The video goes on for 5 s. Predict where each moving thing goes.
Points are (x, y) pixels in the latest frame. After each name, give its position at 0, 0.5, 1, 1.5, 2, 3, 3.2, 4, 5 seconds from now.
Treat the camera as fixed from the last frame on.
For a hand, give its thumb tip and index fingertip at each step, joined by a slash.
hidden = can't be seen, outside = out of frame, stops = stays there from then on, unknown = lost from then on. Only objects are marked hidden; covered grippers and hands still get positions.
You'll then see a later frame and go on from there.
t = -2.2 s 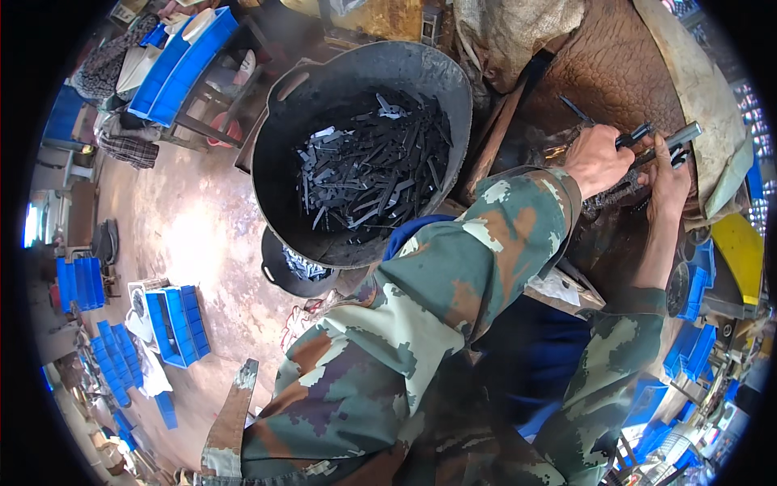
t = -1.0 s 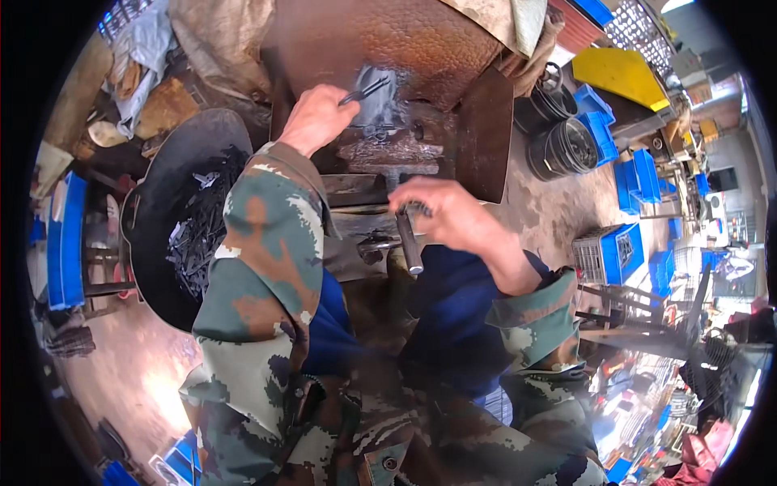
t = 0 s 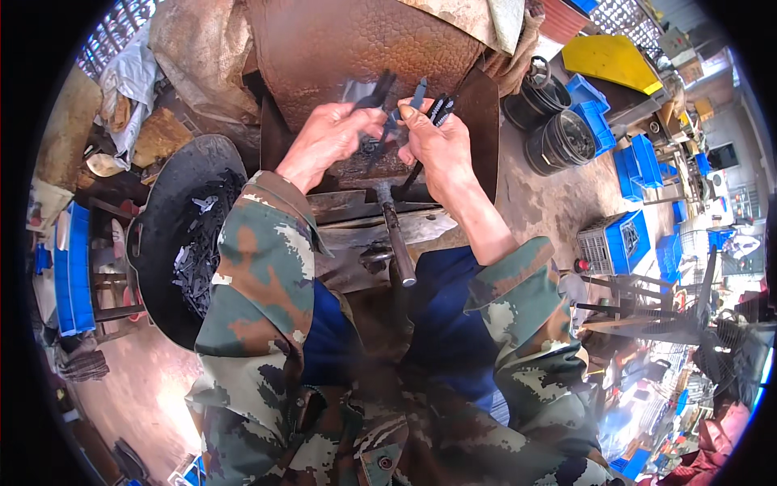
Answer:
rusty clamp plate with steel lever handle: (390, 211) (390, 211) (390, 211) (390, 211) (386, 198) (378, 86) (404, 87) (391, 76) (391, 75)
bunch of dark metal blanks: (433, 122) (448, 128) (454, 159) (443, 169) (410, 233) (401, 49) (432, 44) (421, 35) (420, 35)
flat dark metal plier blank: (391, 125) (407, 139) (432, 131) hidden hidden hidden hidden hidden hidden
flat dark metal plier blank: (370, 100) (353, 135) (358, 138) (317, 87) stops
flat dark metal plier blank: hidden hidden hidden (335, 112) (312, 105) (296, 71) hidden hidden hidden
left hand: (374, 112)/(380, 121) (341, 144)/(344, 151) (345, 147)/(354, 142) (327, 128)/(324, 133) (308, 120)/(308, 129) (294, 89)/(307, 96) (286, 69)/(305, 68) (194, 291)/(177, 295) (190, 291)/(173, 290)
right hand: (407, 107)/(401, 110) (423, 116)/(412, 130) (454, 111)/(436, 121) (414, 168)/(413, 172) (411, 241)/(385, 220) (369, 49)/(382, 56) (397, 46)/(411, 48) (388, 38)/(387, 44) (386, 40)/(387, 46)

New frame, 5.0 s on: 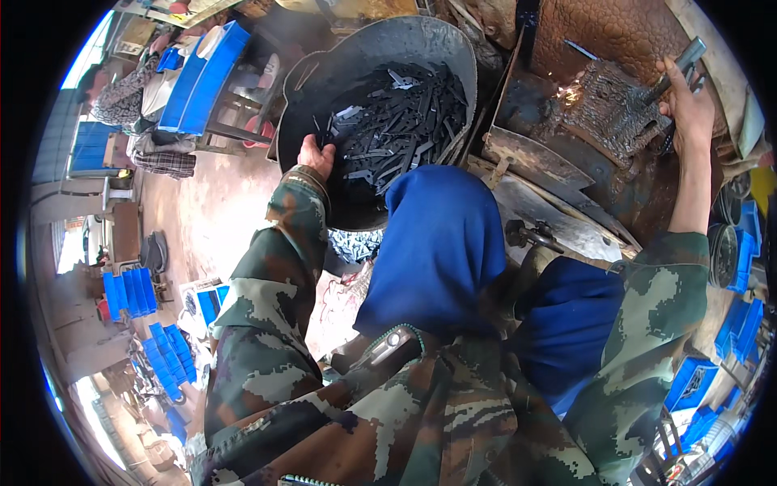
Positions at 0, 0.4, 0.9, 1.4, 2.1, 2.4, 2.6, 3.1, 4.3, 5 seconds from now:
flat dark metal plier blank: hidden hidden hidden hidden hidden hidden hidden (340, 117) (337, 87) (367, 81)
left hand: (332, 151)/(313, 140) (366, 142)/(360, 123) (367, 138)/(358, 120) (345, 161)/(342, 150) (348, 176)/(347, 158) (350, 167)/(350, 158) (360, 155)/(358, 157) (353, 130)/(353, 134) (342, 93)/(347, 96) (380, 86)/(385, 78)
right hand: (666, 61)/(660, 65) (668, 62)/(662, 66) (666, 58)/(661, 62) (673, 65)/(668, 65) (668, 63)/(665, 61) (667, 62)/(665, 62) (669, 62)/(667, 62) (669, 64)/(667, 63) (663, 56)/(661, 57) (676, 70)/(673, 75)

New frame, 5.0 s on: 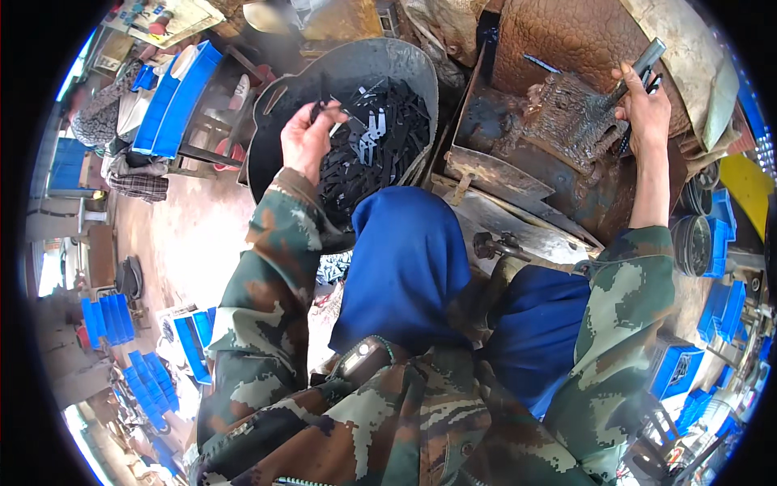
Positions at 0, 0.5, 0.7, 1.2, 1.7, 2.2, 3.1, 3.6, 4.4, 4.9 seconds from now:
rusty clamp plate with steel lever handle: (613, 97) (600, 83) (595, 83) (618, 75) (604, 168) (560, 223) stops
bunch of dark metal blanks: (651, 84) (636, 68) (636, 69) (646, 76) (642, 184) (571, 213) (635, 161) (640, 171) (637, 211) (570, 249)
flat dark metal plier blank: (543, 64) (543, 64) (543, 64) (543, 64) hidden hidden (587, 134) (593, 155) hidden hidden
flat dark metal plier blank: (319, 107) (355, 50) (529, 4) (604, 69) (579, 56) (525, 99) (587, 115) (545, 128) (549, 132) (532, 124)
left hand: (332, 111)/(337, 103) (347, 70)/(368, 63) (529, 21)/(540, 28) (599, 78)/(596, 85) (575, 76)/(567, 83) (522, 104)/(506, 101) (590, 131)/(588, 147) (529, 131)/(533, 130) (537, 120)/(535, 116) (513, 99)/(501, 101)
right hand: (624, 66)/(622, 71) (608, 51)/(607, 58) (609, 51)/(607, 55) (620, 60)/(617, 68) (596, 182)/(596, 162) (557, 221)/(550, 203) (615, 136)/(611, 133) (623, 151)/(616, 153) (660, 174)/(647, 173) (563, 254)/(558, 226)

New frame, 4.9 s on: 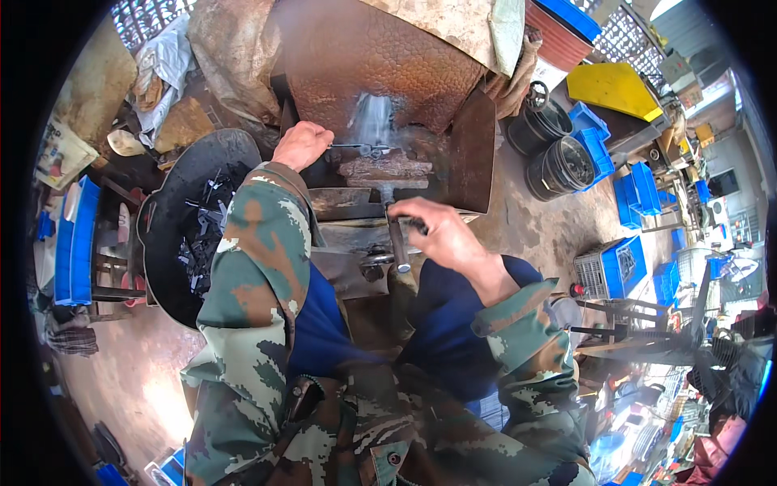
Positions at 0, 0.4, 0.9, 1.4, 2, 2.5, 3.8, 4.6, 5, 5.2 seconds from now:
rusty clamp plate with steel lever handle: (391, 214) (397, 194) (399, 105) (390, 93) (394, 91) (393, 88) (393, 86) (391, 90) (396, 90) (397, 88)
bunch of dark metal blanks: (416, 226) (420, 211) (438, 76) (430, 57) (427, 57) (426, 56) (426, 58) (422, 58) (431, 51) (432, 50)
flat dark metal plier blank: (354, 147) hidden hidden hidden (333, 96) stops
flat dark metal plier blank: hidden hidden hidden hidden hidden (186, 242) (187, 206) (200, 207) (131, 271) (143, 350)
left hand: (330, 136)/(324, 141) (334, 114)/(329, 117) (348, 98)/(348, 102) (336, 88)/(335, 90) (176, 231)/(174, 235) (182, 249)/(176, 249) (187, 201)/(187, 201) (201, 210)/(204, 209) (138, 273)/(138, 269) (144, 349)/(147, 353)
right hand: (414, 233)/(396, 213) (405, 215)/(393, 192) (405, 79)/(408, 81) (400, 56)/(404, 55) (398, 59)/(401, 62) (396, 56)/(401, 56) (396, 57)/(400, 58) (394, 57)/(397, 58) (404, 53)/(401, 55) (404, 55)/(402, 58)

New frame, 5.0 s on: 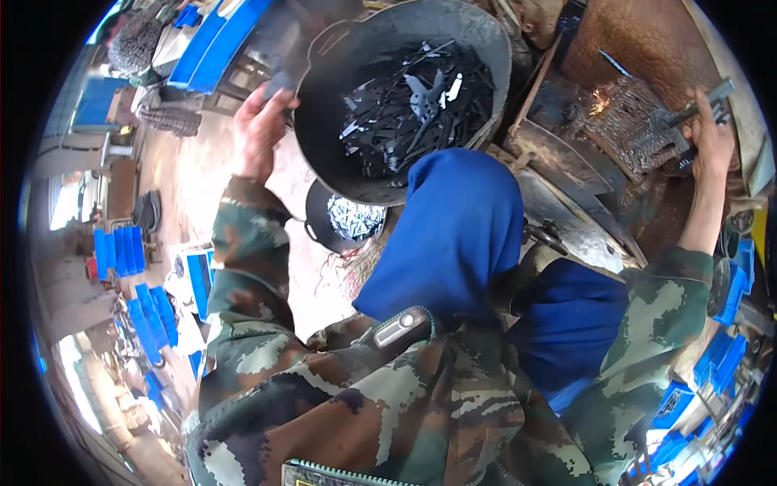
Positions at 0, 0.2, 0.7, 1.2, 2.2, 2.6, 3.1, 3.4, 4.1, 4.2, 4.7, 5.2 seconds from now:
rusty clamp plate with steel lever handle: (676, 118) (679, 118) (675, 121) (681, 119) (699, 116) (705, 117) (702, 116) (713, 107) (669, 200) (638, 220) (607, 227) (607, 227)
bunch of dark metal blanks: (719, 114) (721, 115) (718, 117) (717, 116) (725, 128) (729, 129) (727, 127) (724, 124) (690, 219) (661, 244) (676, 242) (699, 203)
flat dark metal plier blank: (279, 87) (243, 168) (268, 114) (681, 71) (691, 98) (694, 93) (691, 94) (698, 96) (690, 110) (685, 121) (643, 143) (618, 102)
left hand: (287, 93)/(290, 89) (245, 168)/(247, 174) (267, 123)/(276, 120) (673, 85)/(677, 96) (676, 99)/(676, 109) (676, 95)/(677, 105) (676, 97)/(677, 107) (686, 104)/(678, 104) (686, 118)/(677, 121) (681, 127)/(673, 125) (629, 143)/(623, 132) (622, 116)/(619, 117)
right hand: (698, 93)/(692, 89) (697, 94)/(691, 93) (697, 95)/(693, 93) (697, 91)/(694, 91) (704, 105)/(698, 104) (702, 105)/(699, 105) (702, 105)/(699, 111) (705, 107)/(704, 108) (657, 212)/(664, 194) (627, 244)/(638, 220) (653, 226)/(649, 215) (687, 175)/(678, 169)

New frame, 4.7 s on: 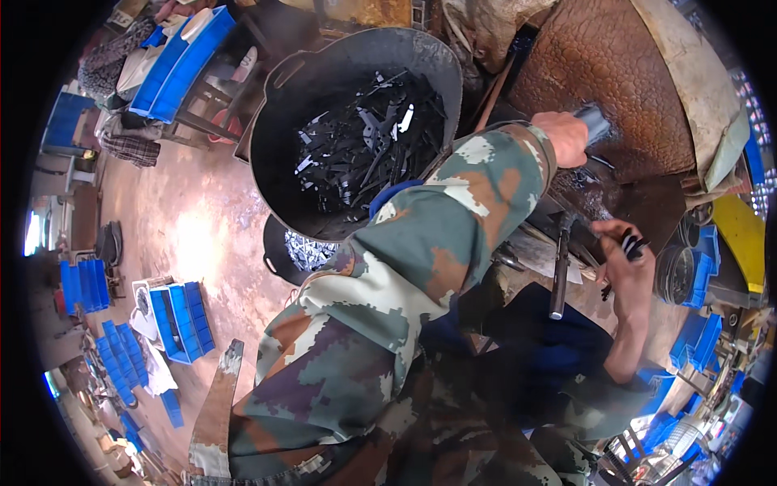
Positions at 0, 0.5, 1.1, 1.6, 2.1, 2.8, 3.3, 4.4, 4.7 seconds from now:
rusty clamp plate with steel lever handle: (563, 243) (563, 243) (563, 243) (563, 243) (563, 243) (567, 239) (614, 185) (624, 130) (629, 132)
bunch of dark metal blanks: (631, 248) (653, 208) (650, 207) (655, 216) (637, 246) (565, 282) (647, 223) (672, 122) (674, 126)
flat dark metal plier blank: hidden hidden (632, 185) (631, 204) (652, 221) hidden hidden hidden hidden
flat dark metal plier blank: (595, 157) (572, 121) (612, 150) (562, 151) (569, 159) (555, 147) hidden (565, 84) (565, 84)
left hand: (581, 159)/(575, 148) (573, 134)/(571, 135) (619, 167)/(611, 174) (552, 150)/(559, 151) (563, 152)/(563, 147) (551, 121)/(537, 115) (590, 96)/(579, 80) (443, 53)/(438, 53) (313, 142)/(314, 103)
right hand: (607, 236)/(602, 226) (639, 184)/(630, 179) (638, 183)/(631, 182) (642, 193)/(633, 195) (668, 211)/(655, 209) (560, 279)/(561, 255) (610, 202)/(620, 189) (649, 101)/(645, 100) (651, 104)/(641, 104)

